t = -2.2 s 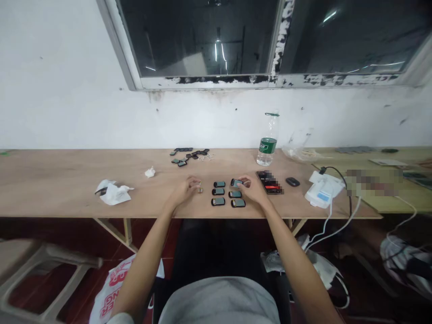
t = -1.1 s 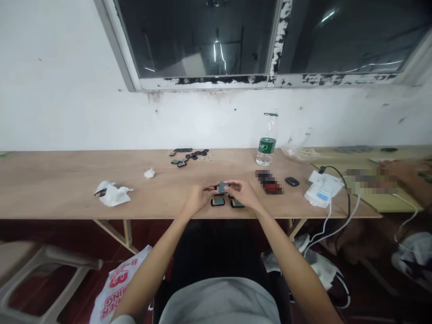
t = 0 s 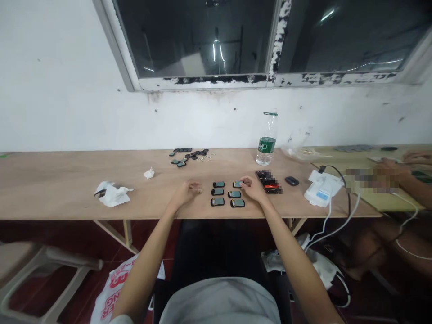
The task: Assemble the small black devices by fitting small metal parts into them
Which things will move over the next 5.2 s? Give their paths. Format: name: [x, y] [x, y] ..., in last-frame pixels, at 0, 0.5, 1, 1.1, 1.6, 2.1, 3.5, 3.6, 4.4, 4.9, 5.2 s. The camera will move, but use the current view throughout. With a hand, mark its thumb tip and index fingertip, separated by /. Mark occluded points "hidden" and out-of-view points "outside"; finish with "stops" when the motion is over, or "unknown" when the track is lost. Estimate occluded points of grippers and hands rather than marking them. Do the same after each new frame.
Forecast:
left hand: [202, 189]/[202, 186] [201, 194]/[201, 189] [201, 194]/[201, 192] [201, 194]/[202, 192] [199, 197]/[201, 193] [200, 193]/[201, 192] [217, 192]/[219, 184] [218, 192]/[220, 183] [216, 195]/[219, 195] [210, 188]/[214, 191] [202, 191]/[203, 189]
right hand: [241, 183]/[240, 181] [238, 185]/[234, 182] [227, 190]/[220, 191] [225, 192]/[218, 194] [225, 195]/[223, 195] [226, 194]/[221, 189] [222, 188]/[219, 184] [221, 188]/[219, 183] [224, 209]/[220, 208] [233, 203]/[228, 204] [234, 198]/[227, 197]

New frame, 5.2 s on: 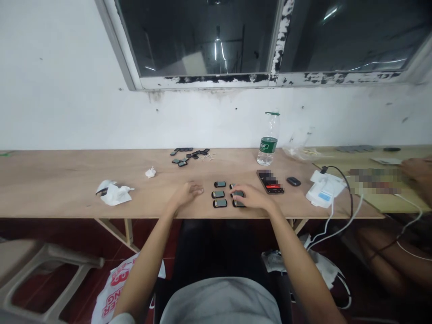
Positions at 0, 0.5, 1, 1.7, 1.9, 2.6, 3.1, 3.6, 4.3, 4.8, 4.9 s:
left hand: [203, 191]/[204, 188] [204, 192]/[206, 190] [203, 191]/[205, 189] [218, 190]/[220, 184] [217, 188]/[218, 183] [218, 192]/[216, 185] [221, 189]/[224, 182] [220, 188]/[218, 187] [212, 190]/[212, 192] [217, 194]/[219, 196] [217, 194]/[219, 197]
right hand: [236, 198]/[229, 196] [222, 184]/[223, 186] [223, 182]/[224, 179] [227, 182]/[228, 180] [224, 182]/[226, 181] [221, 186]/[222, 184] [227, 182]/[225, 181] [244, 177]/[241, 179] [247, 186]/[243, 185] stops

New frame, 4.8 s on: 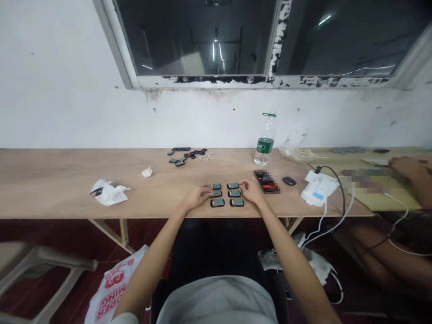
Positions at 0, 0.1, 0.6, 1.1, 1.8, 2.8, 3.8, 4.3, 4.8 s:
small black device with gray face: [233, 185] [233, 185] [233, 185] [233, 185] [233, 185] [223, 187] [224, 188] [225, 184] [238, 181]
left hand: [214, 193]/[215, 196] [214, 194]/[216, 196] [208, 186]/[209, 188] [205, 189]/[204, 191] [204, 189]/[205, 191] [215, 194]/[219, 188] [215, 197]/[221, 190] [208, 186]/[212, 182] [200, 191]/[201, 188]
right hand: [242, 186]/[239, 185] [242, 186]/[239, 185] [242, 186]/[236, 182] [238, 185]/[233, 181] [237, 187]/[237, 184] [224, 189]/[222, 183] [224, 189]/[222, 185] [226, 185]/[226, 180] [242, 180]/[244, 178]

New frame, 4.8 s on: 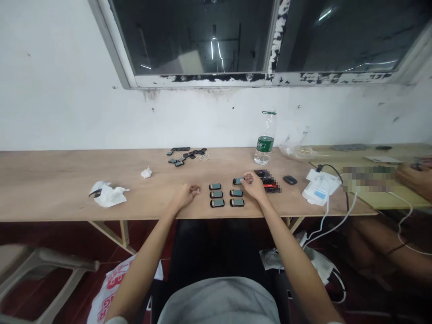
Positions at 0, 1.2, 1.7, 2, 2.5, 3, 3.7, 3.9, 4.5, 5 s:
small black device with gray face: [236, 193] [236, 193] [236, 193] [236, 193] [236, 192] [226, 190] [225, 192] [225, 192] [229, 188] [235, 192]
left hand: [199, 191]/[201, 188] [200, 193]/[201, 188] [201, 193]/[202, 190] [201, 193]/[202, 190] [202, 186]/[202, 191] [217, 194]/[220, 191] [215, 200]/[220, 195] [215, 199]/[220, 195] [204, 188]/[206, 183] [197, 194]/[198, 189]
right hand: [242, 180]/[244, 178] [240, 185]/[240, 189] [241, 188]/[233, 187] [239, 189]/[238, 192] [237, 189]/[240, 189] [226, 188]/[226, 187] [224, 189]/[224, 190] [224, 189]/[224, 189] [229, 185]/[231, 186] [238, 189]/[238, 191]

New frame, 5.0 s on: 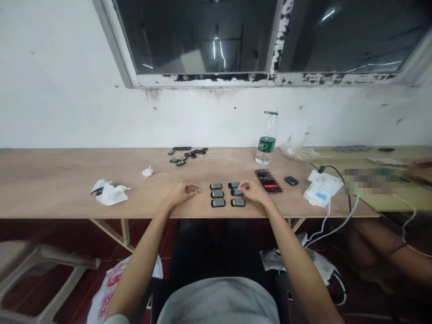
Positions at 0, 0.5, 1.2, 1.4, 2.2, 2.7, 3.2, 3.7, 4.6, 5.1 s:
small black device with gray face: [238, 202] [238, 202] [237, 203] [236, 202] [229, 194] [228, 196] [229, 195] [229, 192] [236, 199] hidden
left hand: [198, 193]/[199, 188] [198, 192]/[200, 188] [194, 184]/[197, 185] [203, 188]/[207, 189] [221, 200]/[225, 196] [220, 200]/[222, 200] [222, 203]/[226, 198] [208, 184]/[211, 181] [198, 193]/[197, 187] [192, 186]/[194, 183]
right hand: [239, 189]/[239, 190] [242, 193]/[243, 195] [240, 207]/[242, 202] [240, 206]/[242, 200] [228, 194]/[228, 192] [228, 195]/[228, 193] [228, 193]/[229, 192] [228, 191]/[229, 189] [236, 194]/[238, 195] [223, 205]/[221, 205]

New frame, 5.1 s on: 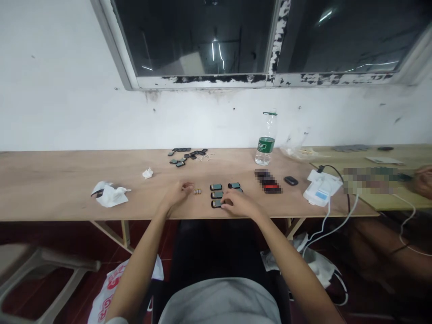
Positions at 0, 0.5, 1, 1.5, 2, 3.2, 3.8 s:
small black device with gray face: [217, 203] [216, 202] [220, 203] [221, 195] [223, 194] [219, 202] [217, 205]
left hand: [193, 187]/[194, 184] [195, 190]/[196, 187] [196, 187]/[194, 182] [215, 200]/[219, 197] [216, 200]/[221, 197] [192, 188]/[192, 183] [197, 194]/[198, 188]
right hand: [223, 206]/[222, 206] [222, 206]/[222, 206] [224, 207]/[219, 202] [223, 196]/[219, 193] [224, 195]/[221, 191] [222, 201]/[221, 199] [227, 196]/[217, 195]

